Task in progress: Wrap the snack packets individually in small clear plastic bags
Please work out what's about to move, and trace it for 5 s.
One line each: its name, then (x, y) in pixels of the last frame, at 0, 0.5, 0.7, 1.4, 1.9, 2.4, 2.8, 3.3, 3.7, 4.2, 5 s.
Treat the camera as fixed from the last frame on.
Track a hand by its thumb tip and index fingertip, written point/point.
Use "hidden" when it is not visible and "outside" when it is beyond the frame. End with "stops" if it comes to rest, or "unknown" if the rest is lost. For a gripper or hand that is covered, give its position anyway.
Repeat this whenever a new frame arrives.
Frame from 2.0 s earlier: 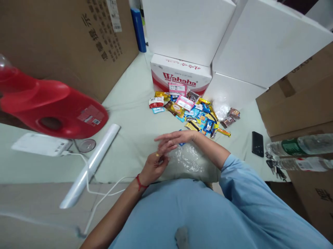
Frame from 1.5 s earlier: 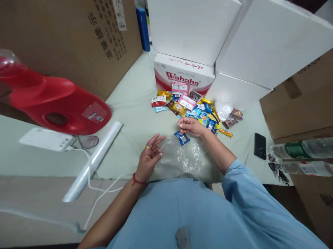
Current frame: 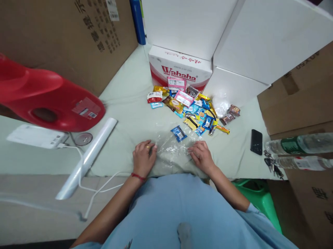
clear plastic wrap sheet: (174, 147) (175, 149) (175, 153) (178, 158) (178, 157) (178, 157) (178, 157) (178, 157) (178, 157) (178, 157) (175, 164)
pink snack packets: (184, 98) (184, 98) (184, 98) (184, 98) (181, 98) (173, 85) (173, 85) (176, 122) (179, 159) (173, 158) (175, 157)
left hand: (155, 146)/(156, 146) (157, 146)/(151, 139) (156, 150)/(149, 142) (159, 151)/(158, 141) (159, 152)/(159, 141) (158, 152)/(158, 142) (159, 152)/(158, 142) (159, 153)/(157, 142) (159, 164)/(157, 152) (156, 156)/(158, 151) (153, 147)/(150, 139)
right hand: (191, 152)/(186, 150) (191, 168)/(184, 165) (189, 178)/(183, 174) (199, 154)/(198, 146) (186, 106)/(186, 97) (177, 88)/(176, 78) (178, 86)/(180, 77) unknown

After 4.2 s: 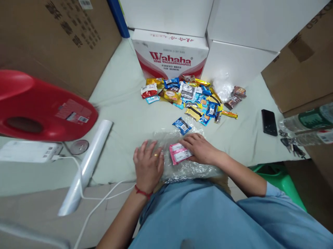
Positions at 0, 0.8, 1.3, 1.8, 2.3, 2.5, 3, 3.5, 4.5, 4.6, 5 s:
clear plastic wrap sheet: (187, 165) (183, 159) (184, 158) (187, 159) (189, 160) (185, 161) (182, 161) (179, 162) (176, 163) (176, 162) (181, 161)
left hand: (161, 153)/(162, 147) (156, 144)/(152, 136) (165, 131)/(164, 131) (168, 142)/(171, 139) (165, 154)/(173, 156) (165, 165)/(174, 166) (163, 173)/(177, 166) (166, 186)/(172, 185) (151, 155)/(155, 156) (148, 161)/(153, 156) (172, 178)/(179, 178)
right hand: (187, 158)/(178, 143) (185, 144)/(181, 130) (185, 124)/(184, 125) (191, 129)/(183, 118) (193, 145)/(190, 147) (193, 159)/(186, 156) (188, 165)/(179, 156) (188, 164)/(179, 156) (189, 164)/(178, 158) (190, 163)/(178, 160) (188, 165)/(178, 162)

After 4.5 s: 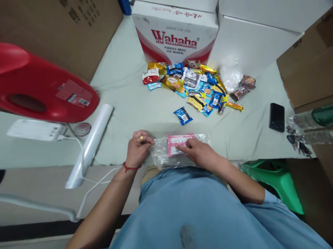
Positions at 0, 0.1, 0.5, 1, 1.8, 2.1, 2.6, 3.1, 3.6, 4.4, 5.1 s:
clear plastic wrap sheet: (172, 151) (172, 150) (177, 149) (179, 146) (183, 147) (184, 146) (186, 145) (182, 145) (169, 148) (176, 143) (177, 142)
pink snack packets: (180, 145) (180, 145) (180, 144) (179, 144) (186, 147) (187, 145) (186, 145) (185, 144) (173, 147) (176, 143) (177, 142)
left hand: (150, 142)/(154, 143) (146, 147)/(151, 143) (169, 166)/(176, 165) (172, 141)/(171, 145) (183, 145)/(186, 140) (184, 141)/(184, 142) (183, 141)/(182, 137) (182, 141)/(181, 138) (162, 149)/(157, 144) (171, 152)/(174, 140) (184, 152)/(181, 140)
right hand: (187, 153)/(177, 147) (188, 153)/(176, 149) (186, 154)/(177, 150) (186, 152)/(178, 150) (190, 143)/(182, 142) (199, 144)/(192, 140) (201, 142)/(200, 140) (189, 141)/(189, 143) (180, 150)/(172, 147) (186, 152)/(174, 140) (192, 142)/(182, 137)

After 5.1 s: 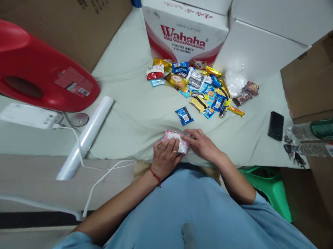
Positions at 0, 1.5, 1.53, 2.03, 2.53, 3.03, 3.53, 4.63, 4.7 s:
clear plastic wrap sheet: (177, 141) (254, 107) (254, 107) hidden hidden hidden hidden hidden hidden
pink snack packets: (177, 141) (255, 107) stops
clear plastic wrap sheet: hidden hidden hidden hidden (242, 92) (191, 122) (189, 123) (186, 122) (186, 120)
left hand: (183, 152)/(180, 139) (169, 145)/(170, 141) (169, 145)/(170, 142) (169, 147)/(172, 143) (167, 148)/(170, 145) (182, 123)/(178, 125) (188, 125)/(183, 126) (173, 121)/(170, 121) (172, 120)/(169, 120)
right hand: (191, 143)/(182, 137) (255, 106)/(256, 108) (254, 106)/(256, 108) (255, 91)/(254, 91) (237, 92)/(237, 92) (193, 117)/(193, 118) (193, 119)/(191, 119) (195, 119)/(195, 120) (197, 118)/(197, 119)

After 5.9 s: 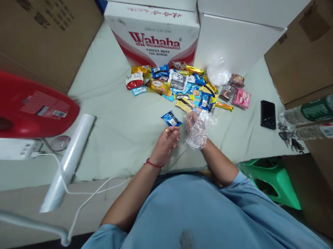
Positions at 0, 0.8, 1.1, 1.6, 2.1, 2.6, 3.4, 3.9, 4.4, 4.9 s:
clear plastic wrap sheet: hidden (168, 125) (155, 134) (158, 146) (165, 135) (156, 132) (147, 122) (129, 129) (75, 122) (138, 121)
left hand: (180, 131)/(179, 129) (150, 131)/(150, 133) (130, 132)/(143, 134) (158, 134)/(157, 135) (144, 131)/(143, 136) (148, 135)/(144, 140) (151, 131)/(145, 132) (144, 127)/(137, 128) (125, 118)/(127, 121) (134, 118)/(136, 123)

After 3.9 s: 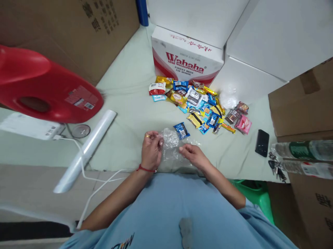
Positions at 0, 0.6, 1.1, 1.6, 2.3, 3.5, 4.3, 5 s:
clear plastic wrap sheet: (173, 147) (176, 152) (177, 140) (175, 140) (181, 149) stops
silver and brown snack packet: (194, 98) (194, 98) (194, 98) (194, 98) (194, 98) (194, 98) (186, 149) (181, 148)
left hand: (163, 135)/(156, 134) (154, 127)/(151, 128) (155, 125)/(153, 128) (165, 141)/(165, 147) (154, 134)/(154, 138) (167, 143)/(169, 132) (167, 150)/(169, 137) (157, 150)/(161, 139)
right hand: (178, 148)/(182, 155) (195, 143)/(199, 146) (201, 126)/(195, 127) (180, 140)/(182, 140) (201, 140)/(204, 140) (205, 116)/(203, 116) (189, 145)/(188, 143) (184, 162)/(181, 148)

